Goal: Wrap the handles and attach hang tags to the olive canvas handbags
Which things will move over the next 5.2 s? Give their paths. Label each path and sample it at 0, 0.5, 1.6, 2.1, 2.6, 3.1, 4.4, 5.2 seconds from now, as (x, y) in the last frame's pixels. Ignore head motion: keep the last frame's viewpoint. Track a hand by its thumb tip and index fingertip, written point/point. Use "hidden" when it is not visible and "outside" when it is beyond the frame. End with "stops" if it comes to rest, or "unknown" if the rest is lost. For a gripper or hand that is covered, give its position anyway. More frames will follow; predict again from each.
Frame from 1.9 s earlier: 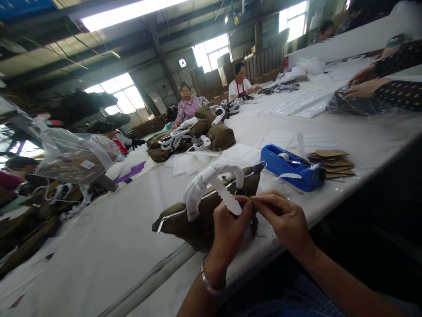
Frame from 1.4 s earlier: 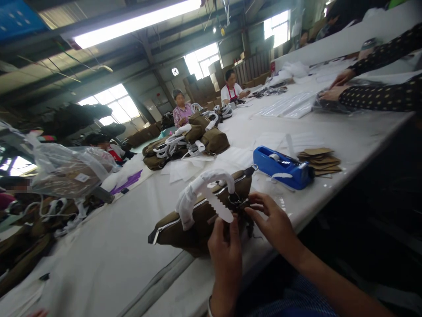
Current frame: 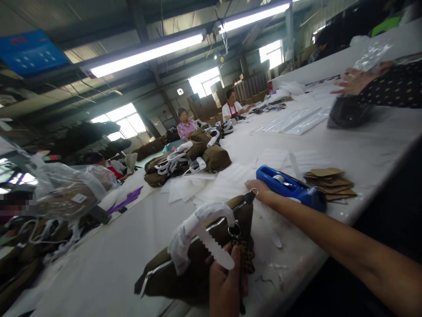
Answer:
white wrapping sheet: hidden hidden outside outside outside (262, 305) outside (247, 299)
left hand: (238, 246)/(243, 248) (230, 246)/(241, 253) (233, 248)/(242, 261) (243, 264)/(253, 282) (244, 268)/(260, 287) (229, 299)/(235, 291) (247, 279)/(246, 273) (244, 293)/(241, 269)

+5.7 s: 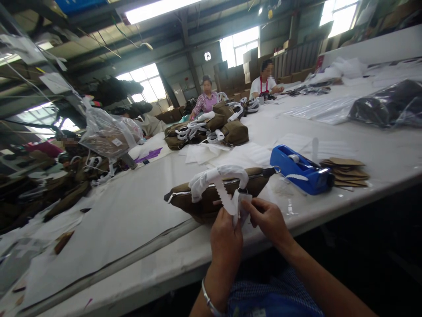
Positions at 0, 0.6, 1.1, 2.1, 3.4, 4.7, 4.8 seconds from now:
white wrapping sheet: (241, 211) (240, 209) (234, 231) (234, 224) stops
left hand: (237, 214)/(233, 197) (242, 215)/(235, 193) (232, 212)/(230, 202) (241, 208)/(238, 207) stops
right hand: (242, 202)/(247, 214) (242, 201)/(245, 216) (241, 200)/(247, 218) (308, 163)/(309, 166) (279, 210)/(278, 212) (251, 198)/(247, 198) (254, 197)/(248, 200)

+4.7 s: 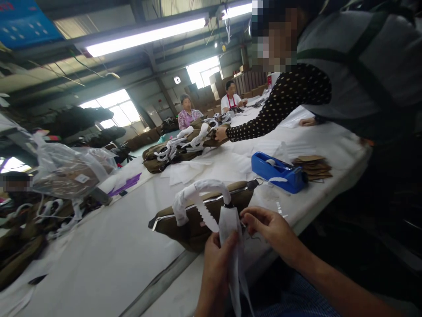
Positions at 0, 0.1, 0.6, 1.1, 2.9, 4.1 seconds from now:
left hand: (236, 231)/(235, 227) (236, 231)/(235, 226) (235, 231)/(234, 226) (238, 228)/(238, 228) (237, 251)/(232, 249) (239, 260)/(236, 253)
right hand: (243, 215)/(239, 215) (246, 213)/(240, 217) (242, 215)/(241, 220) (231, 225)/(230, 226) (285, 161)/(286, 164) (241, 253)/(246, 263)

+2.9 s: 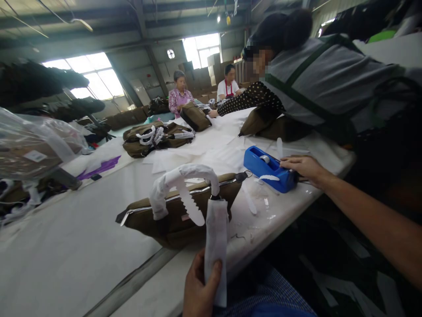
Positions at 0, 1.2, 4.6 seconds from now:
white wrapping sheet: (216, 248) (218, 252) (239, 233)
left hand: (221, 259)/(215, 252) (222, 269)/(219, 257) (250, 228)/(236, 201)
right hand: (280, 161)/(280, 164) (226, 264)/(229, 273) (329, 167)/(304, 166)

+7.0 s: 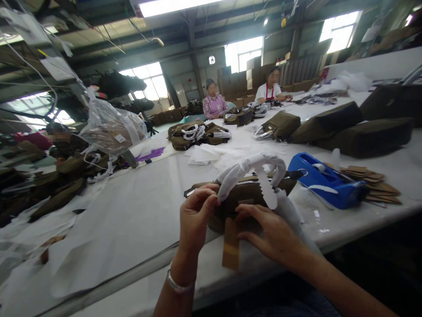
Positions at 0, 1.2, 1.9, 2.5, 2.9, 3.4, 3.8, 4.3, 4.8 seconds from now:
brown cardboard hang tag: (231, 244) (233, 223) (237, 223) (236, 217) (236, 218) (234, 218) (235, 218) (239, 219) (234, 214)
left hand: (216, 195)/(216, 198) (220, 209)/(221, 207) (232, 211)/(235, 209) (229, 215)/(234, 214) (228, 215)/(234, 216) (229, 214)/(233, 215) (231, 214)/(235, 218) (231, 210)/(233, 208) (214, 205)/(201, 194)
right hand: (244, 228)/(237, 212) (234, 206)/(230, 207) (236, 207)/(237, 203) (234, 209)/(236, 205) (232, 210)/(234, 207) (235, 207)/(233, 211) (236, 210)/(234, 212) (241, 207)/(237, 204) (290, 195)/(283, 183)

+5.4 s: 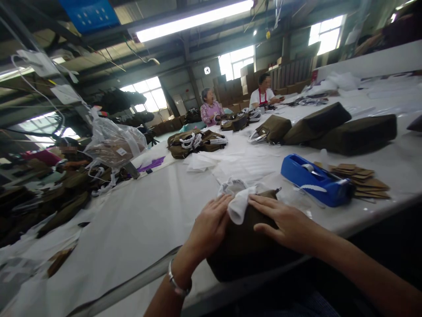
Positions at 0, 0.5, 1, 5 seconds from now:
olive canvas handbag: (249, 236) (248, 232) (255, 213) hidden
left hand: (230, 215)/(235, 198) (252, 244)/(247, 216) unknown
right hand: (256, 223)/(248, 200) (256, 250)/(251, 214) (299, 220)/(288, 202) unknown

